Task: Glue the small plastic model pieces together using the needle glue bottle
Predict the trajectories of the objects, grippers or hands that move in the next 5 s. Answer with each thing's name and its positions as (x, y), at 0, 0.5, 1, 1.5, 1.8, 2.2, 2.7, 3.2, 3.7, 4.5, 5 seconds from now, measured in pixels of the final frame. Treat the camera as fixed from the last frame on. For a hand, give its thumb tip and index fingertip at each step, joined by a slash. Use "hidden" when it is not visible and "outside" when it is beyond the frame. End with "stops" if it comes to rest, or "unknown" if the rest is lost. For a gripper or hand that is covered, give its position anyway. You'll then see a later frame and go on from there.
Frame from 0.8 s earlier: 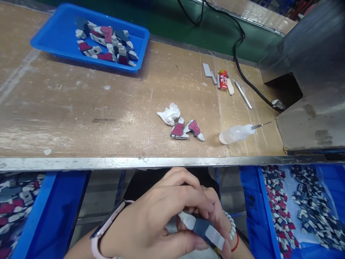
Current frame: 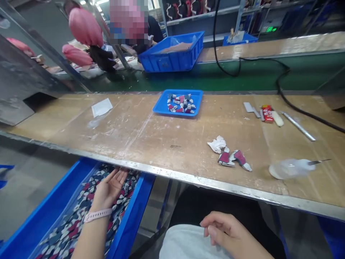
clear needle glue bottle: (290, 168) (290, 168) (290, 168) (290, 168) (290, 168) (290, 168) (288, 166) (302, 172) (307, 175) (314, 171) (289, 168)
magenta, gray and white model piece: (225, 158) (225, 158) (218, 160) (250, 198) (244, 189) (236, 173) (231, 166) (235, 166) (234, 161) (233, 164) (234, 165)
left hand: (119, 166)/(122, 167) (203, 176)/(205, 169) (221, 167)/(217, 161) (233, 195)/(240, 187) unknown
right hand: (206, 228)/(200, 231) (210, 234)/(208, 236) (229, 222)/(224, 222) (247, 209)/(248, 199) (237, 198)/(243, 191) (260, 199)/(267, 188) (270, 167)/(276, 160) (284, 180)/(309, 176) (293, 181)/(310, 177) (311, 179)/(307, 177) (286, 171)/(286, 172)

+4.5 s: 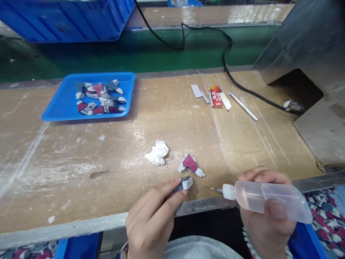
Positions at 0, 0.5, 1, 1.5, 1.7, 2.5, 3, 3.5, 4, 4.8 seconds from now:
clear needle glue bottle: (268, 199) (241, 207) (235, 201) (258, 213) (260, 219) (251, 220) (235, 215) (234, 216) (276, 188) (250, 172)
magenta, gray and white model piece: (183, 185) (184, 186) (184, 187) (182, 187) (182, 190) (186, 189) (183, 187) (182, 188) (183, 193) outside
left hand: (173, 198)/(186, 196) (174, 198)/(188, 199) (176, 198)/(187, 199) (172, 201)/(182, 204) (174, 201)/(181, 200) (181, 198)/(181, 199) (178, 193)/(180, 195) (177, 189)/(178, 197) (174, 206)/(181, 193) outside
right hand: (265, 204)/(258, 188) (238, 203)/(238, 192) (234, 195)/(235, 187) (257, 206)/(250, 192) (258, 213)/(253, 197) (231, 217)/(237, 197) (211, 217)/(226, 196) (212, 212)/(226, 196) (277, 187)/(267, 173) outside/(280, 234)

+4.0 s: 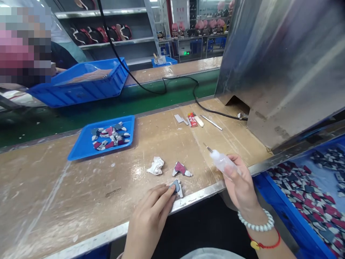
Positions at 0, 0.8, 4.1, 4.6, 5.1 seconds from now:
clear needle glue bottle: (224, 164) (213, 158) stops
magenta, gray and white model piece: (176, 187) (197, 229) outside outside outside
left hand: (172, 199)/(176, 189) (187, 237)/(188, 221) outside outside outside
right hand: (226, 164)/(226, 160) (243, 210)/(226, 185) unknown

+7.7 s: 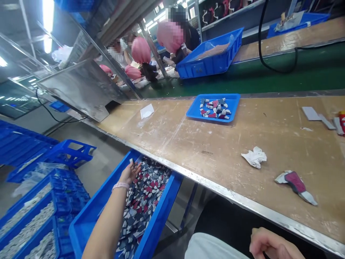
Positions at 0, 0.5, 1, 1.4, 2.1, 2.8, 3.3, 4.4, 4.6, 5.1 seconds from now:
magenta, gray and white model piece: (295, 183) (295, 183) (295, 183) (296, 189) (308, 231) (275, 187) (277, 180) (282, 184) (282, 184) (285, 186)
left hand: (134, 159)/(135, 160) (141, 155)/(141, 156) (262, 189)/(274, 177) (281, 184)/(282, 189) (284, 214)/(305, 219) (276, 191)/(285, 180) (264, 186)/(280, 184) (261, 190)/(287, 191) (260, 190)/(287, 191) (268, 192)/(289, 196)

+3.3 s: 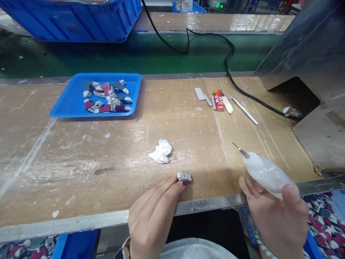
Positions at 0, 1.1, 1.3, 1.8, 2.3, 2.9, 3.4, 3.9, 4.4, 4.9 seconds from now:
clear needle glue bottle: (268, 176) (252, 191) (251, 192) (247, 194) (234, 191) (235, 192) (266, 213) (274, 220) (261, 214) (255, 209)
magenta, gray and white model piece: (183, 178) (187, 181) (187, 180) (188, 182) (188, 182) (189, 182) (194, 193) (194, 191) (193, 188) (191, 185)
left hand: (174, 190)/(183, 185) (172, 198)/(188, 191) (171, 198)/(188, 191) (176, 199)/(190, 194) (178, 198)/(190, 195) (177, 199)/(190, 196) (190, 205)/(196, 200) (195, 205)/(195, 203) (190, 201)/(193, 207) (187, 196)/(193, 203)
right hand: (280, 179)/(262, 170) (257, 188)/(247, 185) (258, 192)/(248, 187) (249, 194)/(243, 186) (239, 188)/(231, 183) (248, 188)/(234, 184) (269, 205)/(255, 192) (264, 200)/(255, 198) (243, 195)/(245, 200) (236, 197)/(241, 197)

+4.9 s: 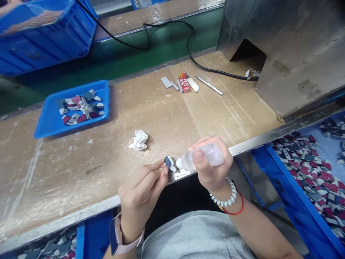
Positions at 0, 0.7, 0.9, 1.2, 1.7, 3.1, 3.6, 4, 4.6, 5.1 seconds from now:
clear needle glue bottle: (201, 158) (199, 156) (199, 156) (205, 158) (206, 128) (198, 134) stops
magenta, gray and white model piece: (169, 163) (168, 162) (168, 163) (168, 164) (170, 167) outside outside outside outside outside
left hand: (164, 170)/(168, 174) (164, 170)/(166, 176) (164, 169)/(166, 175) (163, 169)/(165, 173) (166, 178)/(166, 169) outside outside outside outside outside/(196, 256)
right hand: (187, 154)/(195, 154) (186, 153)/(193, 154) (188, 153)/(193, 154) (200, 152)/(201, 152) (206, 147)/(220, 134) unknown

